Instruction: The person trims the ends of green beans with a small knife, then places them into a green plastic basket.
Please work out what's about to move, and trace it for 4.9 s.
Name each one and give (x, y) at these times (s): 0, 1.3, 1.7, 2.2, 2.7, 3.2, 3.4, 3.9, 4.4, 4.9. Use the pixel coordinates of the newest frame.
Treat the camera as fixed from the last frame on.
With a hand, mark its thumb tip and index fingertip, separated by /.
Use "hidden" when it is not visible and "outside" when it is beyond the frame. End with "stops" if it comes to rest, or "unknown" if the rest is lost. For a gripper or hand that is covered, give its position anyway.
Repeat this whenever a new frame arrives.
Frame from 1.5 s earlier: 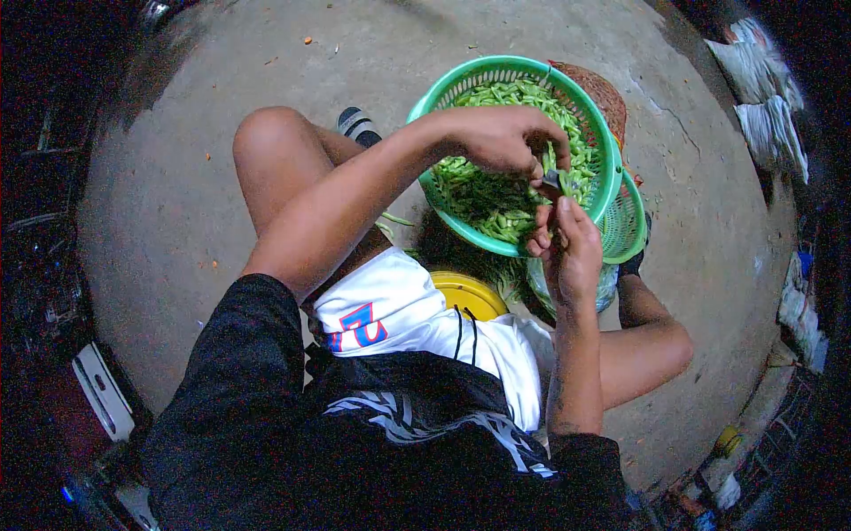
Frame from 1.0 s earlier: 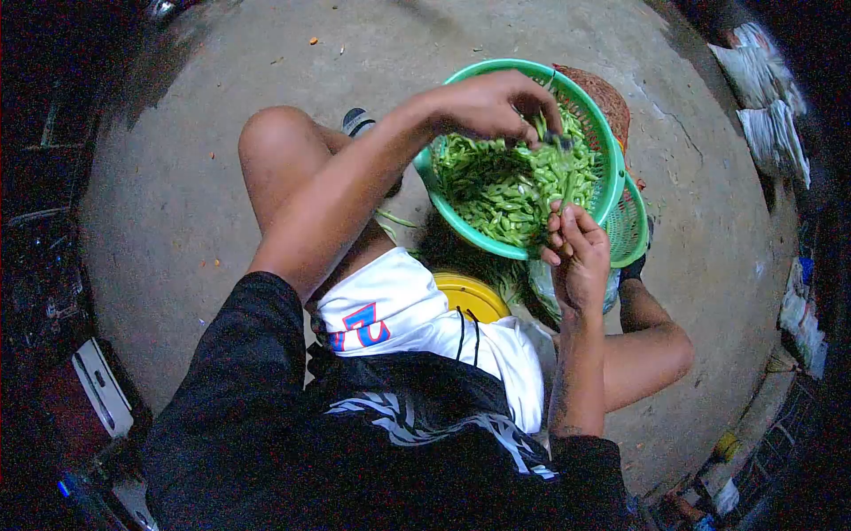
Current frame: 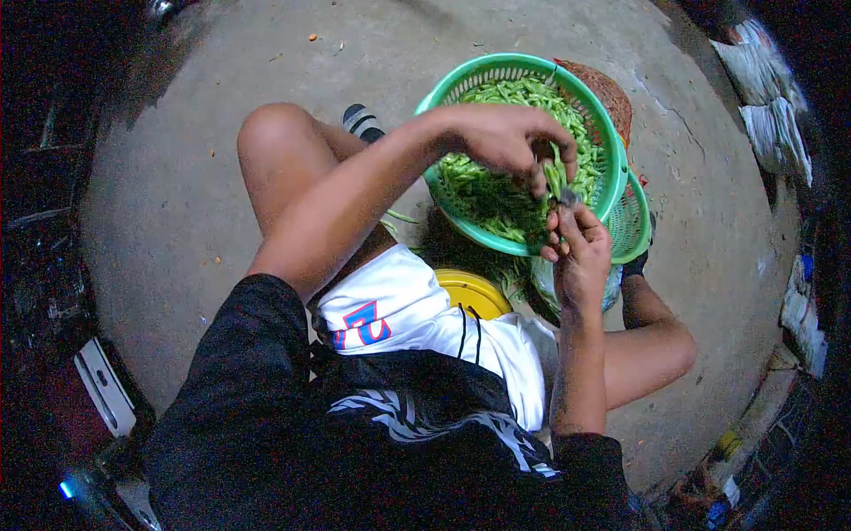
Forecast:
small knife with yellow handle: (566, 196) (578, 162) (546, 140) (546, 150) (549, 133) (546, 136) (548, 136) (547, 140) (573, 129) (613, 142)
bunch of green beans: hidden hidden hidden hidden hidden hidden (585, 169) (601, 189) (657, 185) (644, 168)
left hand: (539, 186)/(566, 174) (546, 163)/(572, 155) (523, 147)/(555, 121) (535, 145)/(540, 121) (518, 126)/(552, 111) (517, 125)/(549, 112) (521, 125)/(547, 111) (517, 135)/(540, 117) (565, 123)/(546, 117) (599, 142)/(605, 132)
right hand: (566, 205)/(554, 203) (576, 206)/(567, 191) (689, 167)/(680, 163) (609, 188)/(610, 188) (598, 203)/(598, 194) (596, 181)/(603, 183) (577, 174)/(594, 176) (594, 182)/(596, 190) (661, 176)/(652, 167) (636, 162)/(622, 156)

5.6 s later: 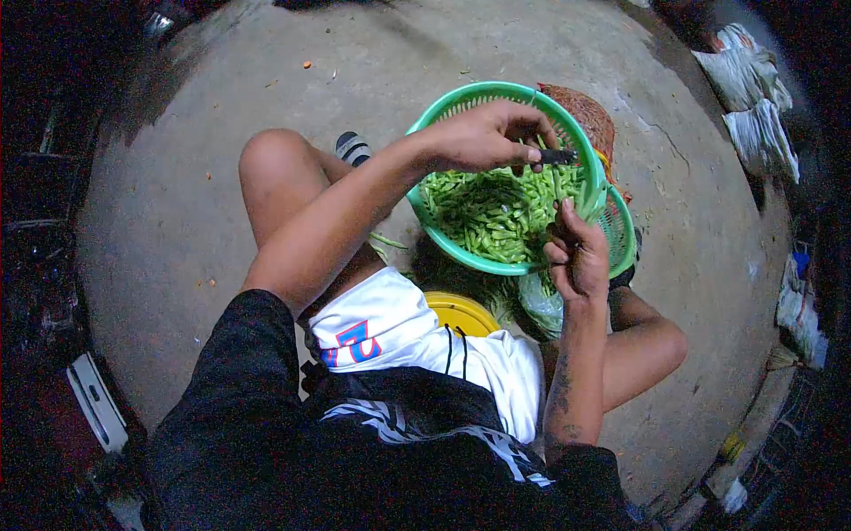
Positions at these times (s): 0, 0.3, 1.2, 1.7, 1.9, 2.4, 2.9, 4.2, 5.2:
small knife with yellow handle: (556, 157) (556, 173) (548, 172) (541, 160) (553, 189) (556, 201) (550, 173) (538, 144) (553, 195)
left hand: (543, 162)/(554, 151) (543, 176)/(556, 162) (536, 184)/(556, 171) (525, 172)/(545, 154) (531, 194)/(554, 175) (531, 201)/(557, 181) (526, 179)/(547, 165) (521, 155)/(541, 142) (536, 196)/(554, 169)

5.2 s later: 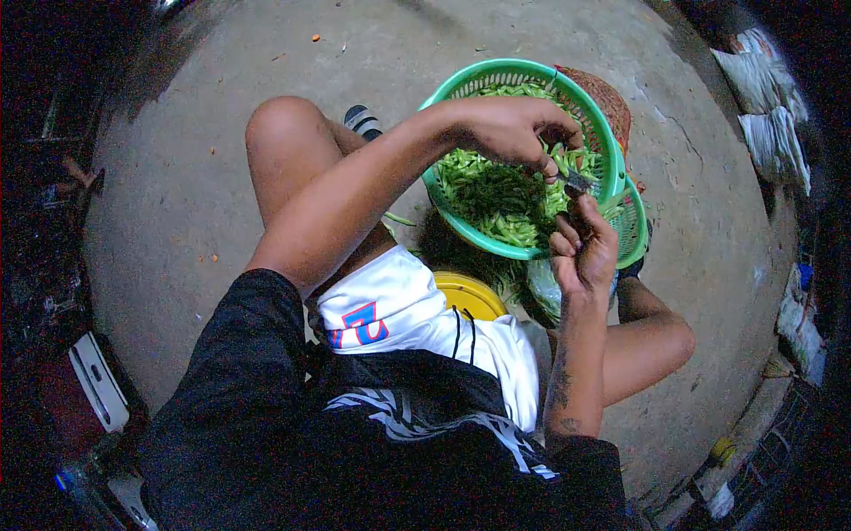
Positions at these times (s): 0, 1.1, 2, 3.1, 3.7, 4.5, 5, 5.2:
small knife with yellow handle: (576, 182) (580, 174) (570, 167) (571, 190) (574, 184) (573, 199) (579, 162) (579, 182)
left hand: (559, 182)/(578, 155) (556, 178)/(578, 166) (544, 166)/(564, 149) (548, 185)/(571, 166) (549, 182)/(575, 163) (549, 196)/(575, 176) (547, 161)/(568, 142) (551, 176)/(571, 158)
right hand: (587, 198)/(586, 199) (557, 192)/(545, 192) (582, 200)/(570, 200) (584, 198)/(575, 198) (583, 198)/(573, 199) (584, 199)/(579, 192) (594, 197)/(563, 182) (582, 194)/(545, 190)

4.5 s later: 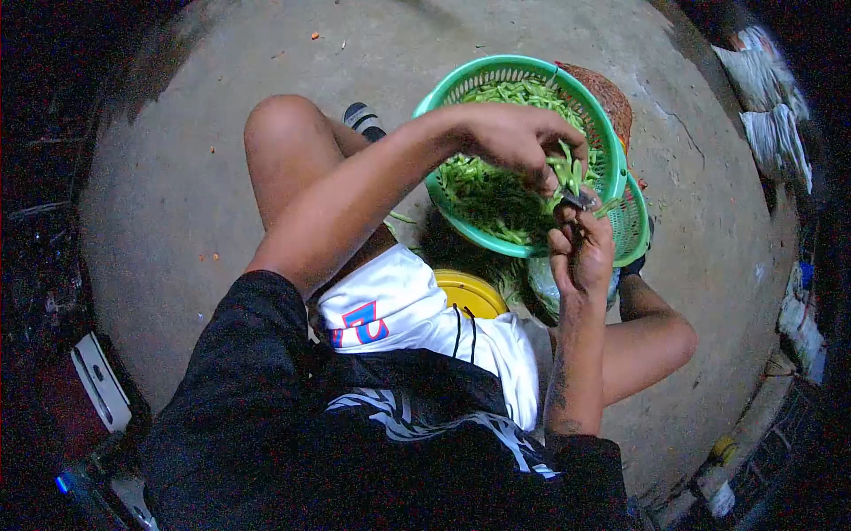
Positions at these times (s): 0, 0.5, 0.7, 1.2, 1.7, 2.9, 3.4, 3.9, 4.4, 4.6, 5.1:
small knife with yellow handle: (574, 198) (580, 161) (580, 180) (572, 149) (576, 173) (578, 177) (573, 184) (576, 184) (566, 180) (569, 168) (536, 135)
bunch of green beans: (582, 203) (578, 201) (570, 206) (573, 183) (571, 189) (570, 187) (573, 190) (568, 194) (571, 191) (571, 189) hidden
left hand: (550, 195)/(576, 174) (547, 160)/(569, 140) (551, 174)/(572, 156) (544, 152)/(557, 132) (551, 168)/(571, 150) (541, 172)/(568, 161) (549, 184)/(570, 166) (545, 180)/(569, 164) (543, 176)/(567, 158) (540, 172)/(564, 160) (504, 121)/(559, 101)
right hand: (585, 198)/(580, 190) (595, 196)/(564, 181) (583, 193)/(546, 189) (586, 199)/(570, 200) (583, 204)/(571, 202) (583, 202)/(571, 200) (579, 198)/(570, 195) (579, 205)/(568, 192) (578, 201)/(571, 192) (579, 199)/(569, 192) (686, 159)/(682, 160)

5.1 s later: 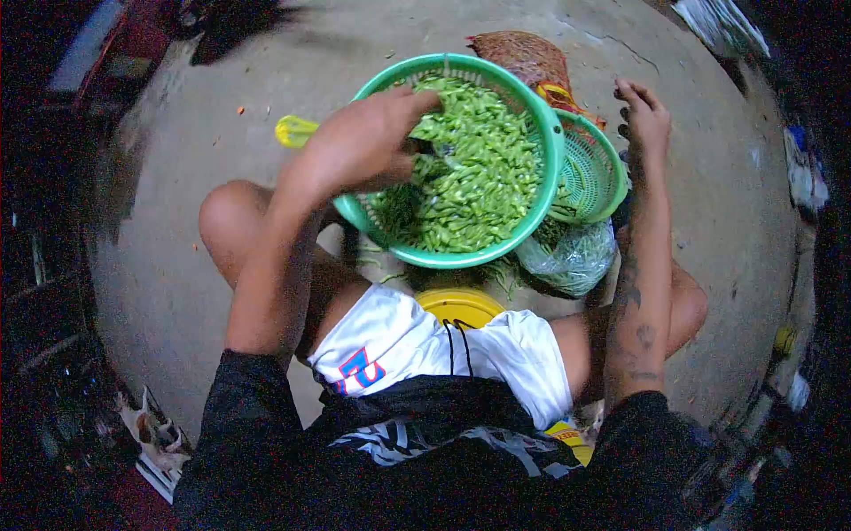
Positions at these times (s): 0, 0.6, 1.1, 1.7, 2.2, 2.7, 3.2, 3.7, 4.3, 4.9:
small knife with yellow handle: (428, 147) (466, 110) (454, 111) (458, 96) (458, 150) (463, 149) (450, 143) (451, 140) (448, 147) (469, 174)
bunch of green beans: hidden hidden hidden (562, 93) (493, 181) (494, 182) (490, 178) (489, 174) (488, 180) (493, 187)
left hand: (391, 150)/(437, 100) (426, 118)/(459, 87) (410, 122)/(446, 85) (449, 105)/(461, 75) (448, 159)/(457, 134) (452, 158)/(463, 136) (449, 162)/(460, 141) (437, 152)/(450, 126) (440, 162)/(459, 137) (459, 185)/(479, 154)
right hand: (618, 83)/(616, 86) (545, 168)/(546, 162) (539, 177)/(539, 173) (570, 113)/(571, 109) (507, 196)/(497, 187) (510, 202)/(504, 191) (504, 204)/(500, 192) (503, 200)/(499, 185) stops

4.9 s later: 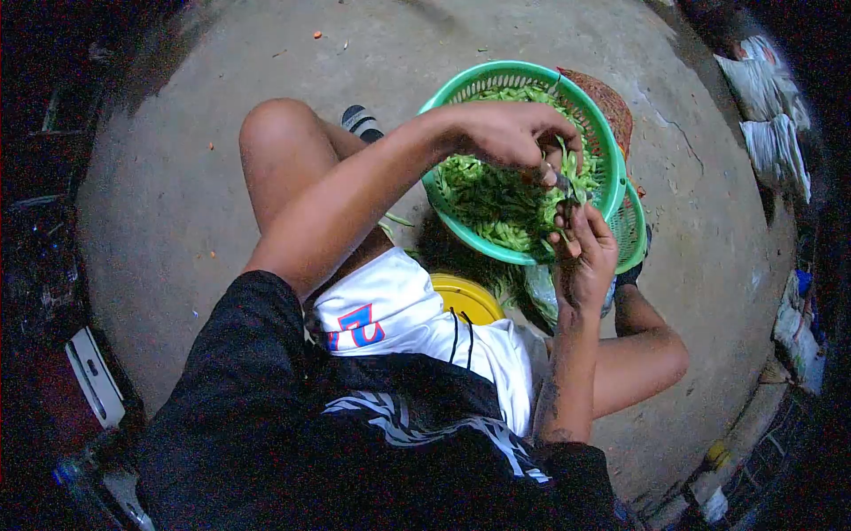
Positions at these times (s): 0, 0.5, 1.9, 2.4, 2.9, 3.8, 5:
small knife with yellow handle: (562, 182) (559, 143) (560, 162) (564, 187) (516, 120) (536, 88) (588, 105)
bunch of green beans: (572, 203) (569, 179) (574, 203) (574, 203) hidden hidden hidden
left hand: (552, 187)/(576, 170) (543, 155)/(562, 138) (544, 168)/(568, 157) (545, 191)/(572, 179) (493, 119)/(535, 90) (509, 90)/(541, 68) (576, 104)/(590, 85)
right hand: (580, 212)/(573, 200) (577, 210)/(568, 205) (578, 216)/(578, 203) (573, 214)/(572, 195) (647, 157)/(646, 145) (570, 207)/(577, 211) (665, 180)/(651, 177)

